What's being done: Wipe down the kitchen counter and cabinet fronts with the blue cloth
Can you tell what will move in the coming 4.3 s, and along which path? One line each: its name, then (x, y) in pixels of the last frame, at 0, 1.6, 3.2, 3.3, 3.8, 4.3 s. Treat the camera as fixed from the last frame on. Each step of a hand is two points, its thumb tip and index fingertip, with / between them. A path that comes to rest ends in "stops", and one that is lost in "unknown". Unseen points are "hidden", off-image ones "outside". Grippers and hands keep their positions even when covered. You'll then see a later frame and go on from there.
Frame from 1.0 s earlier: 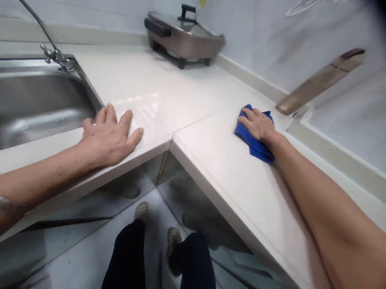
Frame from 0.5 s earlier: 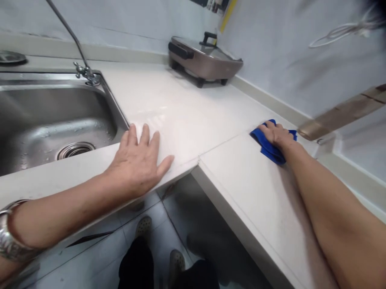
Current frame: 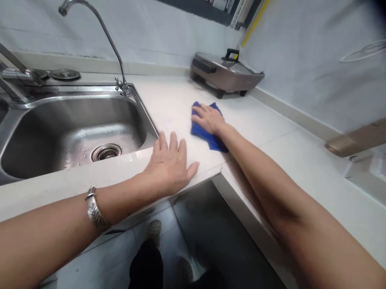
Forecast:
blue cleaning cloth: (207, 126) outside (315, 223) (289, 208) (191, 165) (72, 219)
left hand: (195, 162)/(182, 140) (137, 163)/(126, 150) unknown
right hand: (191, 117)/(192, 109) outside/(340, 258) (296, 192)/(298, 182) (278, 180)/(280, 172) (173, 149)/(181, 141) outside/(38, 188)

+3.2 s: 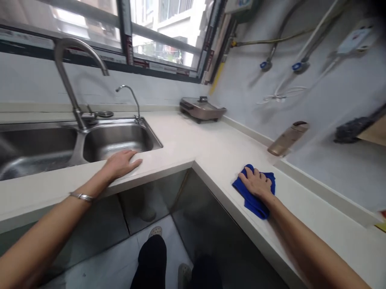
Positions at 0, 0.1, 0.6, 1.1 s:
blue cleaning cloth: (255, 191) (240, 184) (181, 162) (120, 183)
right hand: (241, 173)/(245, 170) (230, 167)/(235, 165) (170, 152)/(174, 149) (93, 180)/(103, 169)

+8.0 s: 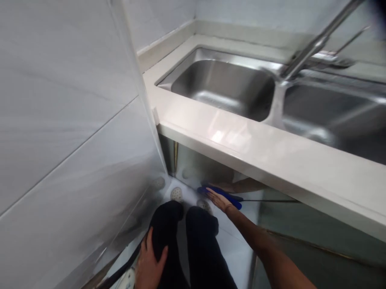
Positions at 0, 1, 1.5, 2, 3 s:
blue cleaning cloth: (222, 196) (250, 184) (199, 173) (220, 187) (304, 211)
left hand: (161, 244)/(150, 228) (160, 244)/(149, 229) (162, 242)/(150, 228) (162, 239)/(149, 224) (151, 236)/(140, 225)
right hand: (218, 198)/(214, 189) (235, 189)/(229, 181) (194, 180)/(183, 174) (221, 201)/(214, 197) (298, 217)/(292, 212)

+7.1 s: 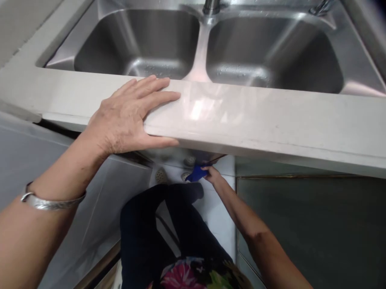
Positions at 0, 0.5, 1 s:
blue cleaning cloth: (197, 173) (214, 178) (236, 185)
left hand: (182, 140)/(178, 95) (181, 141)/(179, 95) (176, 107)/(173, 86)

